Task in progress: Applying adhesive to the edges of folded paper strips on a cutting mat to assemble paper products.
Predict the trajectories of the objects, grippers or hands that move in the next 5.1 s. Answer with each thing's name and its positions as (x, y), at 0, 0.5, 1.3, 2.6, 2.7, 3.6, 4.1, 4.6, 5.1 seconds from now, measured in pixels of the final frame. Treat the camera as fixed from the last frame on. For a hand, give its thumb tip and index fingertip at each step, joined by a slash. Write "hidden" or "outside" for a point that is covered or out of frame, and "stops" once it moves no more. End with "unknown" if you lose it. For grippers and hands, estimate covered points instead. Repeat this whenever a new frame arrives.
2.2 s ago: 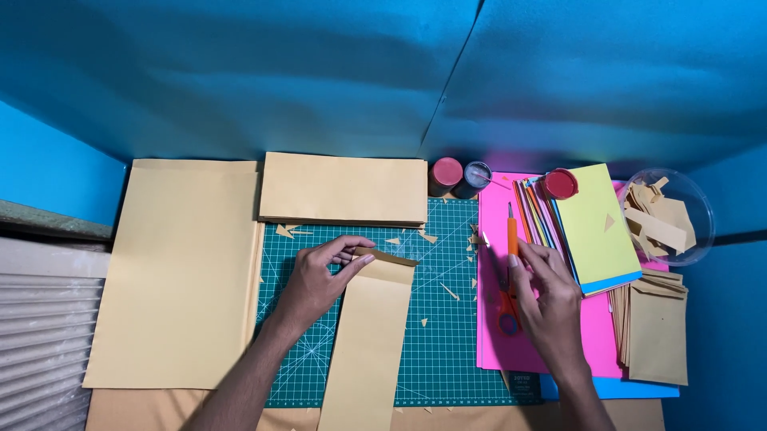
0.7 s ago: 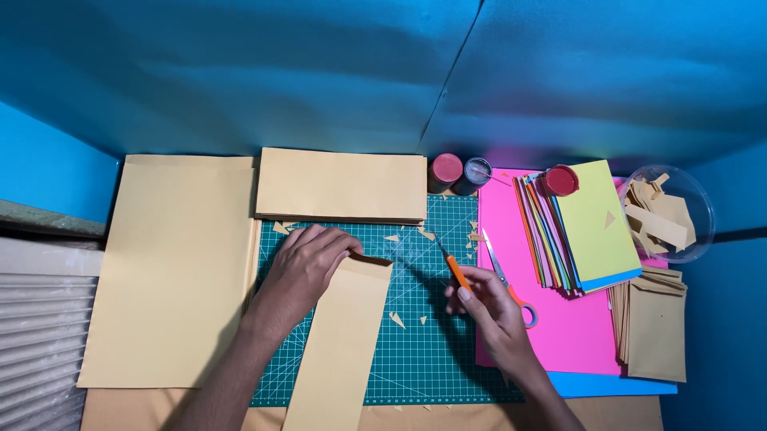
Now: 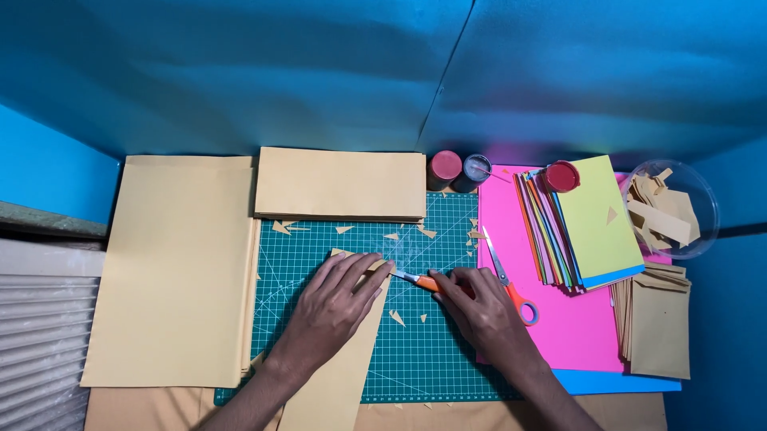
long tan paper envelope: (343, 359) (336, 365) (341, 369) stops
orange utility knife: (428, 284) (426, 284) (423, 281) (422, 280) (422, 280) (430, 267) (437, 288) (421, 278) (413, 270)
left hand: (370, 294)/(390, 261) (374, 319)/(384, 278) (374, 319)/(389, 278) (370, 322)/(388, 281) (372, 322)/(389, 281) (371, 321)/(387, 281) (369, 319)/(386, 284) (371, 321)/(380, 277) (369, 318)/(383, 276)
right hand: (441, 299)/(432, 268) (441, 298)/(430, 270) (442, 297)/(424, 269) (446, 297)/(424, 271) (446, 296)/(423, 271) (459, 283)/(431, 258) (470, 306)/(439, 279) (445, 303)/(415, 268) (447, 286)/(410, 260)

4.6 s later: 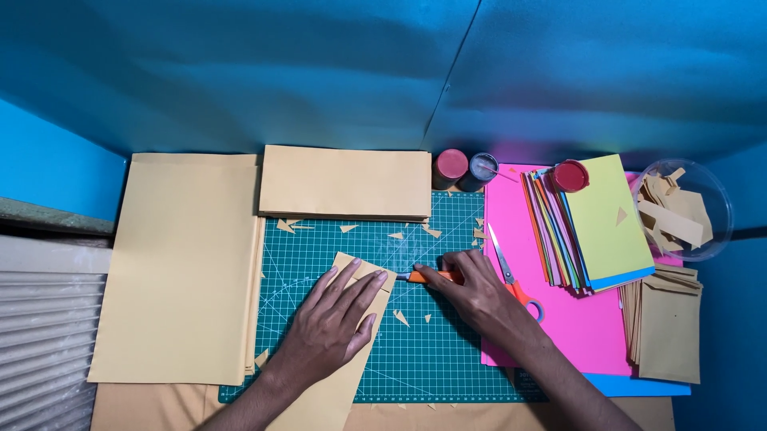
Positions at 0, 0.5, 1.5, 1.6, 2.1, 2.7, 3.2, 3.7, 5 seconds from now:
orange utility knife: (424, 277) (417, 269) (415, 264) (414, 263) (406, 260) (392, 257) (395, 256) (417, 265) (393, 254)
left hand: (374, 320)/(383, 276) (372, 317)/(385, 275) (372, 316)/(385, 277) (371, 316)/(384, 277) (372, 317)/(385, 277) (371, 317)/(383, 279) (371, 317)/(384, 277) (371, 315)/(372, 269) (369, 313)/(368, 271)
right hand: (448, 302)/(418, 267) (451, 285)/(413, 259) (446, 279)/(412, 255) (449, 279)/(413, 254) (434, 272)/(401, 249) (424, 263)/(387, 245) (436, 263)/(394, 243) (450, 277)/(416, 255) (422, 269)/(387, 244)

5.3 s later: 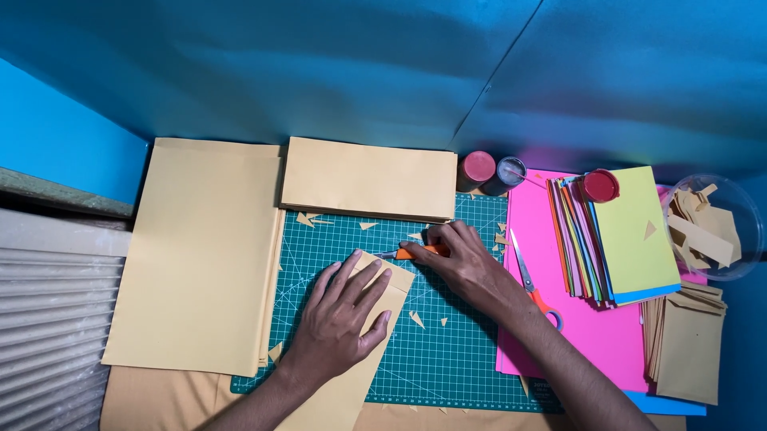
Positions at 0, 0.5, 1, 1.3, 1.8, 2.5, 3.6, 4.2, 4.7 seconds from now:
long tan paper envelope: (355, 374) (354, 374) (354, 375) (354, 374) (347, 376) (348, 349) (397, 337) (404, 342) (403, 339)
orange utility knife: (409, 253) (403, 253) (396, 252) (389, 246) (488, 253) (561, 258) (555, 266) stops
small tan paper strip: hidden hidden hidden hidden (408, 290) (408, 290) (477, 240) stops
left hand: (388, 314)/(389, 271) (390, 314)/(389, 274) (389, 313)/(388, 272) (389, 313)/(387, 272) (384, 317)/(410, 287) (365, 277)/(362, 257) (389, 259)/(389, 236) (391, 256)/(397, 251) (394, 268)/(394, 252)
right hand: (435, 271)/(404, 242) (432, 265)/(401, 241) (426, 262)/(395, 238) (417, 258)/(386, 234) (504, 266)/(489, 268) (541, 278)/(557, 229) (485, 255)/(488, 232) (437, 255)/(435, 252) (443, 251)/(438, 250)

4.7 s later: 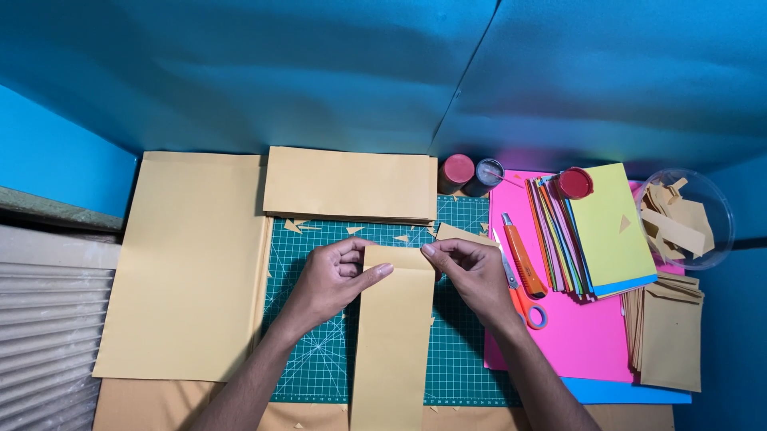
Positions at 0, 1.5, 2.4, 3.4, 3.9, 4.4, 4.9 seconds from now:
long tan paper envelope: (392, 339) (386, 268) (388, 339) (377, 338) (408, 249) (397, 221) (379, 200)
left hand: (380, 270)/(380, 254) (304, 259)/(287, 218) (378, 264)/(384, 240) (388, 252)/(385, 249) (393, 282)/(369, 233) (398, 284)/(402, 270) (397, 291)/(391, 250)
right hand: (427, 251)/(423, 251) (447, 285)/(456, 241) (429, 253)/(426, 245) (420, 251)/(415, 243) (430, 242)/(430, 224) (420, 255)/(426, 233) (516, 321)/(530, 301)

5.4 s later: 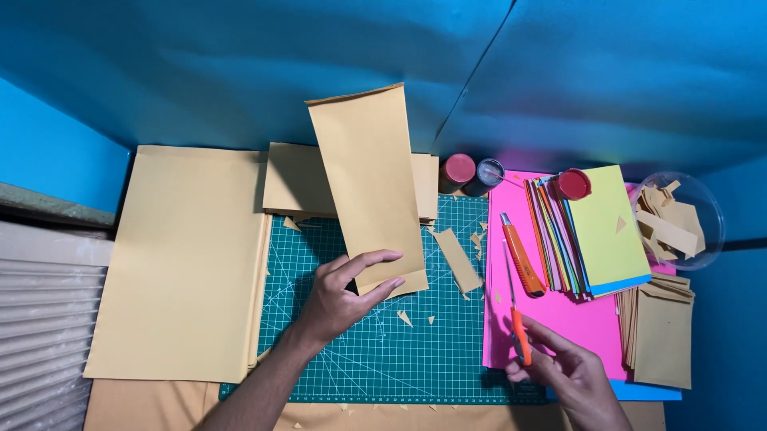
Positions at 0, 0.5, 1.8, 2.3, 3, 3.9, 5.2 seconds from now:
long tan paper envelope: (373, 192) (352, 187) (330, 189) (329, 190) (330, 189) (355, 191) (378, 203)
orange-handled scissors: (514, 311) (474, 309) (423, 312) (423, 313) (422, 313) (439, 357) (410, 355)
left hand: (398, 288)/(397, 254) (397, 285)/(392, 254) (395, 281)/(383, 249) (396, 281)/(382, 249) (396, 282)/(384, 251) (387, 335)/(397, 259) (382, 350)/(403, 272)
right hand: (532, 351)/(526, 318) (458, 336)/(449, 319) (409, 346)/(408, 332) (409, 345)/(407, 335) (408, 349)/(406, 336) (445, 400)/(442, 386) (417, 402)/(416, 388)

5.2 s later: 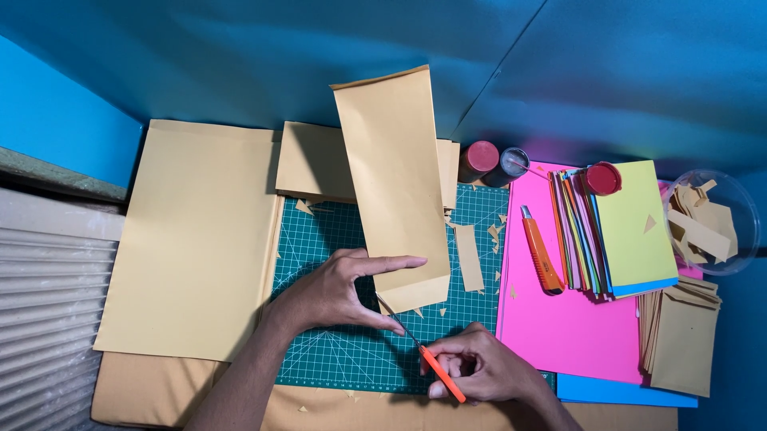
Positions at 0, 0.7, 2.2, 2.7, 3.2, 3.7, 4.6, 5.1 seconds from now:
long tan paper envelope: (395, 189) (398, 192) (397, 190) (396, 196) (431, 238) (453, 239) (381, 174) (359, 160)
orange-handled scissors: (422, 347) (423, 348) (484, 328) (484, 328) (484, 328) (484, 328) (484, 328) (470, 318)
small tan paper strip: (469, 257) (469, 257) (478, 261) (722, 210) stops
left hand: (393, 340)/(418, 262) (396, 340)/(422, 264) (415, 331)/(426, 273) (404, 328)/(421, 274) (426, 330)/(444, 312) (373, 277)/(358, 223) (405, 258)/(362, 217) (414, 273)/(411, 246)
right hand: (427, 395)/(425, 380) (426, 393)/(432, 385) (490, 275)/(471, 258) (725, 213)/(747, 186) (513, 230)/(529, 179) (542, 214)/(577, 173) (435, 268)/(435, 248) (482, 319)/(486, 286)

